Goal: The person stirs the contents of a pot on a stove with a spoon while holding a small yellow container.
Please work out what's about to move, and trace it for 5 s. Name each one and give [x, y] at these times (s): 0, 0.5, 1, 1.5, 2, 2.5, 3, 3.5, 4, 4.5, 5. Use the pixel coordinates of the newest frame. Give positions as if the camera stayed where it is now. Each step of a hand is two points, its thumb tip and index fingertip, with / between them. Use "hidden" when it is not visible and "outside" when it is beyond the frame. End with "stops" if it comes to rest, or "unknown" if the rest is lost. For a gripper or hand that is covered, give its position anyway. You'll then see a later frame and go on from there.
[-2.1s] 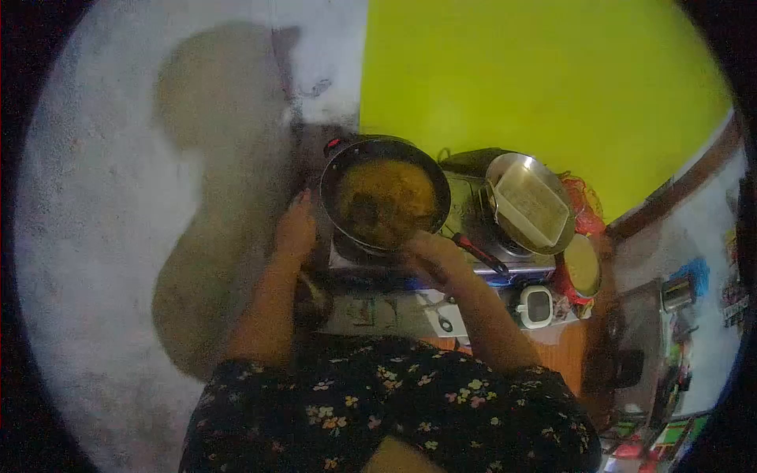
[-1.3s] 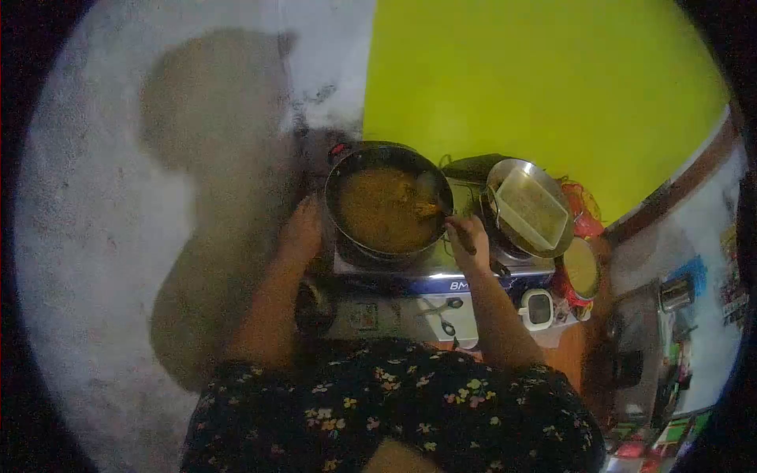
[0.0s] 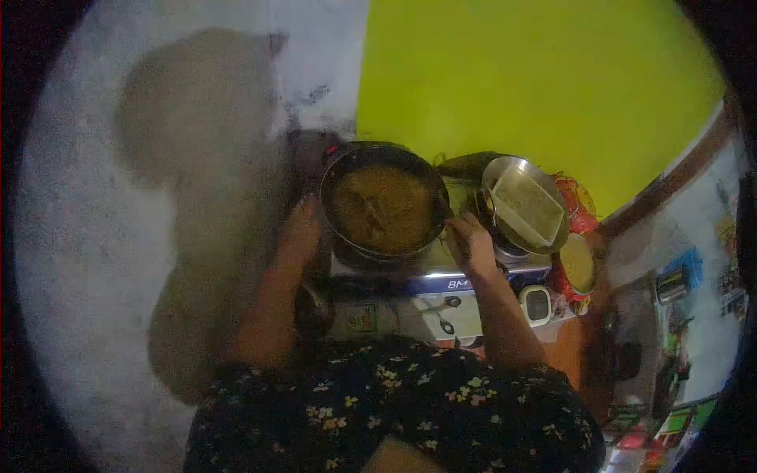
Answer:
metal ladle with dark brown handle: [442, 218] [430, 226] [422, 229] [418, 242] [419, 236] [415, 224] [423, 222] [433, 204] [421, 205] [434, 203] [449, 190]
right hand: [452, 231]/[451, 220] [440, 233]/[441, 231] [435, 245]/[434, 235] [430, 261]/[428, 250] [424, 256]/[425, 249] [429, 244]/[424, 234] [429, 248]/[428, 236] [444, 222]/[440, 204] [438, 231]/[430, 216] [449, 219]/[442, 210] [457, 204]/[456, 193]

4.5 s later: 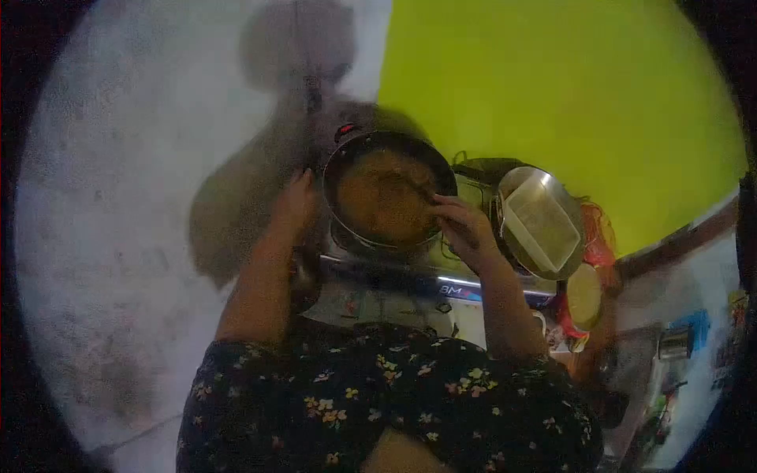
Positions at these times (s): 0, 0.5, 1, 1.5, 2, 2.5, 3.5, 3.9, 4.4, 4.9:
metal ladle with dark brown handle: [428, 199] [447, 188] [416, 184] [426, 190] [434, 194] [455, 198] [443, 199] [438, 198] [437, 198] [427, 204]
right hand: [442, 219]/[435, 208] [453, 205]/[452, 193] [422, 200]/[422, 192] [437, 207]/[436, 199] [446, 210]/[444, 201] [468, 215]/[471, 208] [451, 224]/[450, 210] [448, 226]/[441, 212] [446, 227]/[445, 215] [443, 227]/[439, 217]

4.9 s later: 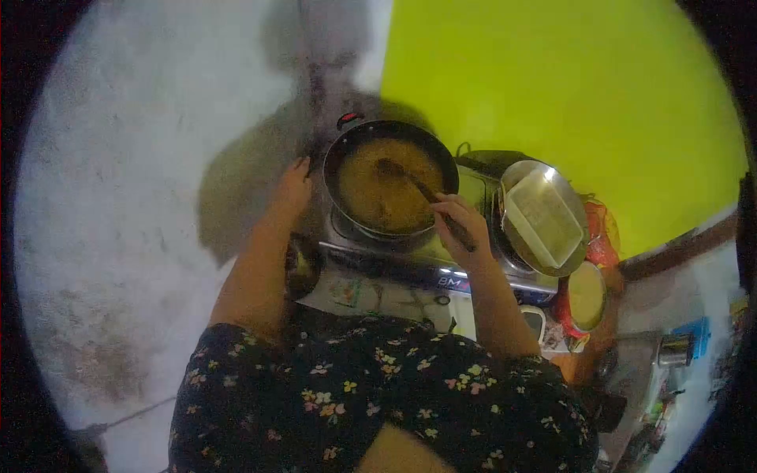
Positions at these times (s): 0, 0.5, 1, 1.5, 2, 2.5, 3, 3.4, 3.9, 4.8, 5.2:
metal ladle with dark brown handle: [426, 193] [413, 205] [458, 193] [455, 196] [403, 178] [439, 185] [424, 202] [457, 200] [447, 202] [454, 186] [417, 177]
right hand: [441, 216]/[437, 206] [426, 230]/[424, 218] [463, 217]/[465, 208] [463, 215]/[466, 208] [411, 196]/[409, 185] [446, 207]/[444, 198] [436, 218]/[433, 212] [476, 214]/[472, 212] [461, 216]/[462, 212] [457, 194]/[459, 190] [421, 194]/[421, 184]

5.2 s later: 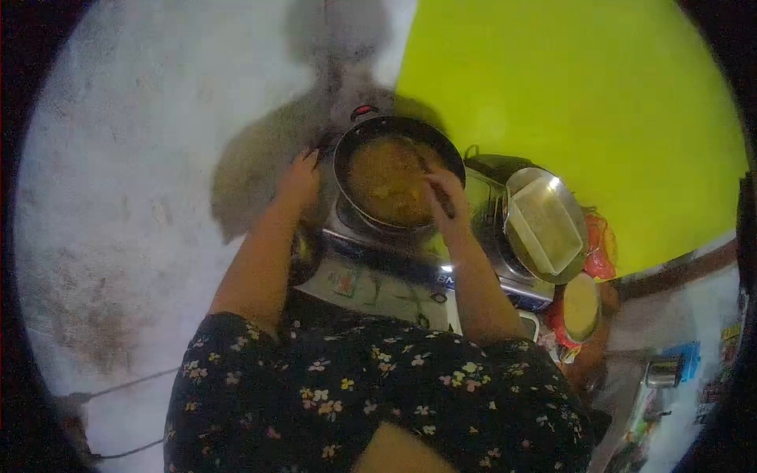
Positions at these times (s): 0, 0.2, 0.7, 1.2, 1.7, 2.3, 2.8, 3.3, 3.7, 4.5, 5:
metal ladle with dark brown handle: [427, 173] [420, 185] [450, 203] [436, 189] [427, 191] [436, 186] [443, 191] [436, 200] [440, 206] [396, 161] [408, 171]
right hand: [430, 190]/[431, 180] [430, 205]/[426, 193] [461, 222]/[458, 214] [443, 214]/[444, 202] [432, 220]/[430, 206] [437, 215]/[436, 199] [465, 199]/[468, 201] [458, 204]/[459, 204] [452, 207]/[452, 207] [404, 167]/[409, 165] [416, 175]/[417, 175]

